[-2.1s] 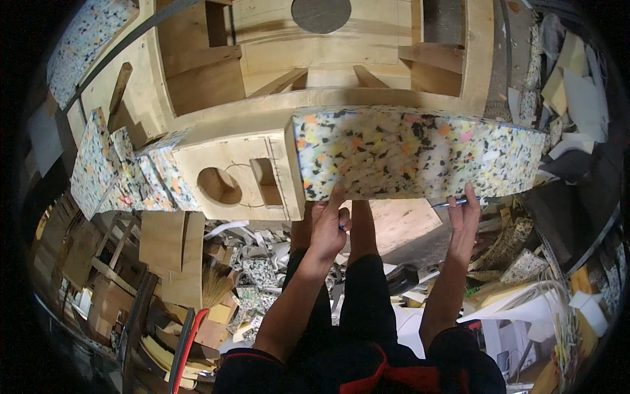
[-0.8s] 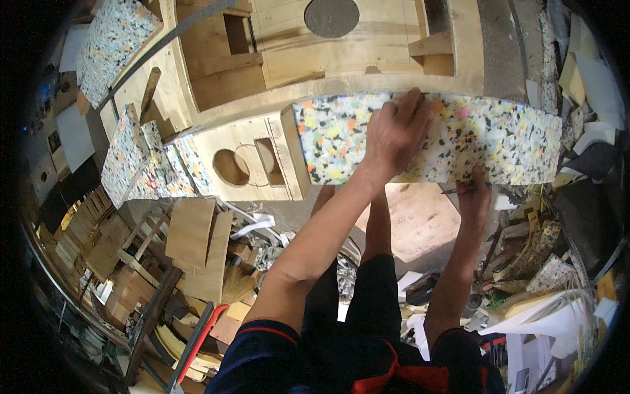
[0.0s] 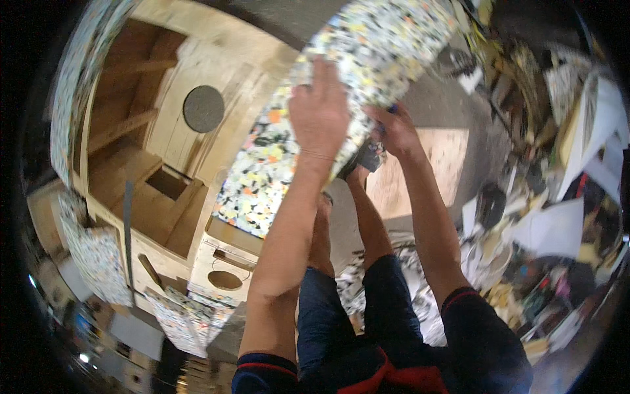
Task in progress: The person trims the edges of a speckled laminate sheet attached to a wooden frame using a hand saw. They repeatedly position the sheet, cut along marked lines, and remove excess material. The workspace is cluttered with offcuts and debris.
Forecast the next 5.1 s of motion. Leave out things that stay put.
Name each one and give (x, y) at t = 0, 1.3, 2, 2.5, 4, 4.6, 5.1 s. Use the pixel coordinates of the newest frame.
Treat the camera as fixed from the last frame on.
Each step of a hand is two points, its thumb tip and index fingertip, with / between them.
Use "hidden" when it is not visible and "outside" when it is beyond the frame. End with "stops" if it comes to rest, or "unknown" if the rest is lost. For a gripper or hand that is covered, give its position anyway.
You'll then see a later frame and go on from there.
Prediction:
speckled foam sheet with yellow and black flecks: (340, 89) (378, 62) (381, 58) (380, 58) (379, 76) (378, 58) (381, 47)
blue marker pen: (388, 113) hidden hidden hidden (371, 118) hidden hidden
left hand: (339, 86)/(329, 62) (374, 66)/(354, 40) (373, 67)/(353, 41) (377, 67)/(355, 38) (388, 63)/(370, 36) (373, 68)/(354, 41) (363, 74)/(343, 46)
right hand: (366, 106)/(367, 102) (361, 57)/(355, 57) (345, 66)/(342, 64) (379, 67)/(375, 65) (379, 127)/(376, 121) (353, 68)/(347, 62) (372, 97)/(364, 88)

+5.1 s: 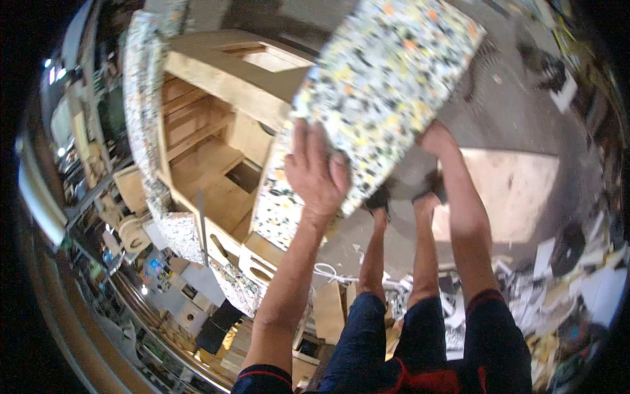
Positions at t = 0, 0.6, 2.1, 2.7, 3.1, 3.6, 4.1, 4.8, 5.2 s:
speckled foam sheet with yellow and black flecks: (364, 108) (366, 118) (378, 158) (311, 222) (314, 223) (317, 212) (329, 234) (324, 264) (277, 215)
blue marker pen: hidden hidden (413, 234) (314, 300) (322, 270) (320, 265) (305, 303) (313, 335) (270, 325)
left hand: (334, 151)/(313, 123) (336, 167)/(314, 136) (336, 278)/(305, 263) (229, 329)/(230, 303) (264, 296)/(267, 282) (265, 311)/(267, 306) (343, 340)/(345, 329) (303, 342)/(306, 344) (260, 315)/(267, 309)
right hand: (409, 132)/(404, 119) (404, 178)/(398, 175) (403, 195)/(407, 213) (278, 274)/(295, 271) (291, 256)/(309, 249) (294, 252)/(306, 248) (275, 284)/(283, 285) (280, 319)/(288, 317) (228, 322)/(235, 313)

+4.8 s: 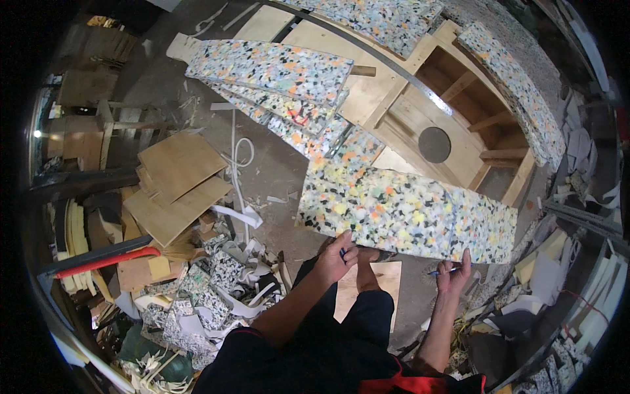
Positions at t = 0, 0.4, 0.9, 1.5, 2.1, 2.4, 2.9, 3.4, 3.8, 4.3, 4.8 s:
speckled foam sheet with yellow and black flecks: (408, 212) (452, 173) (448, 189) (440, 163) (429, 106) (428, 94) (437, 62) (433, 50) (429, 58) stops
blue marker pen: (443, 271) (484, 256) (480, 260) (473, 235) (442, 159) (437, 142) (430, 93) (401, 59) (476, 156) (443, 295) (308, 314)
speckled foam sheet with blue and orange flecks: (271, 69) (271, 69) (272, 54) (261, 73) (246, 71) (250, 74) (250, 74) (250, 74) (250, 74) (250, 74) hidden
left hand: (346, 230)/(346, 237) (287, 98)/(293, 108) (266, 62)/(266, 65) (260, 81)/(267, 83) (283, 109)/(282, 117) (358, 141)/(357, 146) (378, 133)/(377, 132) (413, 110)/(406, 111) (413, 120)/(405, 123) (417, 120)/(408, 119) (429, 135)/(417, 122)
right hand: (471, 251)/(461, 250) (514, 246)/(506, 240) (509, 245)/(502, 244) (501, 222)/(494, 215) (473, 147)/(462, 145) (466, 131)/(457, 131) (446, 80)/(438, 79) (396, 49)/(391, 60) (476, 132)/(466, 136) (439, 288)/(435, 293) (297, 316)/(291, 314)

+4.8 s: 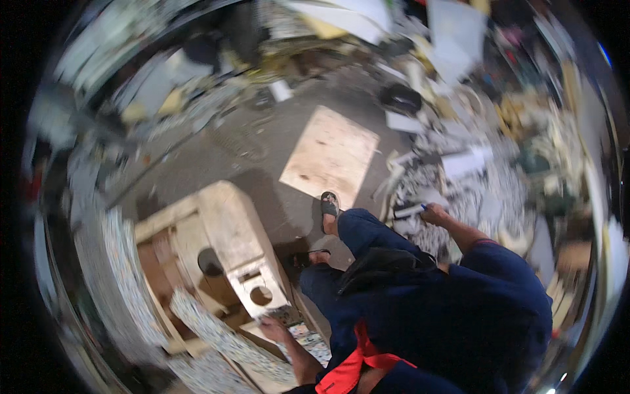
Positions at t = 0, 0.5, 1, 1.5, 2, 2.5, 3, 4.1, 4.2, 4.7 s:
blue marker pen: (413, 210) (447, 212) (473, 197) (468, 158) (470, 130) (500, 109) (485, 104) (497, 108) (495, 106) (497, 102)
left hand: (262, 316)/(265, 321) (310, 240)/(307, 254) (374, 153)/(371, 160) (378, 56)/(374, 57) (430, 41)/(426, 42) (459, 41)/(455, 40) (479, 65)/(476, 63) (487, 79)/(486, 75) (490, 78)/(488, 76) (491, 74)/(487, 75)
right hand: (422, 216)/(426, 217) (446, 215)/(446, 219) (473, 198)/(471, 203) (467, 159)/(466, 160) (470, 127)/(467, 128) (499, 107)/(498, 109) (486, 102)/(484, 105) (496, 107)/(496, 107) (494, 103)/(494, 104) (494, 99)/(496, 101)

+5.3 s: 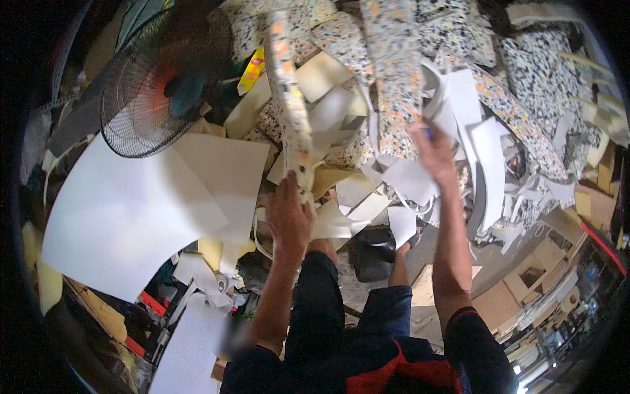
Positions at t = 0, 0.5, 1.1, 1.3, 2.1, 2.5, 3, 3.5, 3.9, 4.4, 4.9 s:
blue marker pen: (428, 133) (499, 264) (513, 315) (504, 330) hidden hidden hidden hidden hidden (481, 344) (480, 344)
long speckled foam strip with orange flecks: (293, 113) (489, 183) (545, 277) (537, 295) (489, 334) (487, 330) (487, 325) stops
left hand: (305, 203)/(293, 178) (510, 247)/(521, 222) (553, 320)/(556, 310) (543, 333)/(546, 324) (514, 337)/(513, 334) (507, 330)/(510, 326) (507, 325)/(510, 321) (509, 325)/(510, 322) (509, 323)/(509, 322) (501, 334)/(502, 334) (500, 333)/(502, 333)
right hand: (406, 133)/(421, 124) (522, 239)/(521, 216) (517, 317)/(515, 307) (508, 329)/(506, 324) (484, 355)/(476, 357) (485, 349)/(478, 351) (487, 344)/(481, 347) stops

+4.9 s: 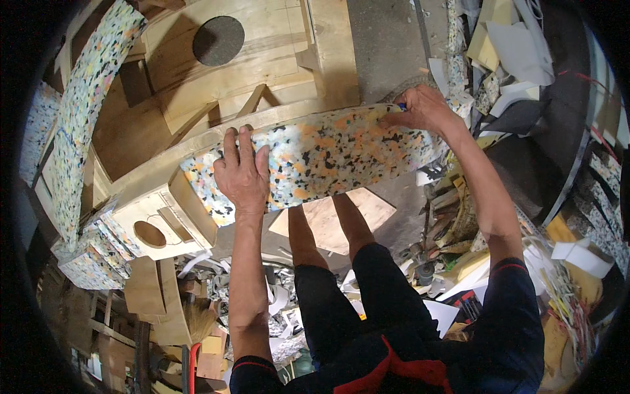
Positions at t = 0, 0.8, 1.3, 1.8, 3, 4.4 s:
blue marker pen: (402, 105) (288, 211) (330, 200) (349, 214) hidden (359, 150)
long speckled foam strip with orange flecks: (315, 161) (289, 163) (362, 148) (394, 138) (405, 135) (405, 137)
left hand: (263, 145)/(245, 127) (259, 152)/(242, 133) (368, 133)/(373, 120) (398, 142)/(401, 115) (390, 154)/(395, 118) (408, 151)/(415, 118)
right hand: (383, 123)/(409, 111) (284, 207)/(285, 178) (298, 187)/(299, 180) (349, 214)/(346, 212) (392, 108)/(386, 106) (361, 158)/(359, 148)

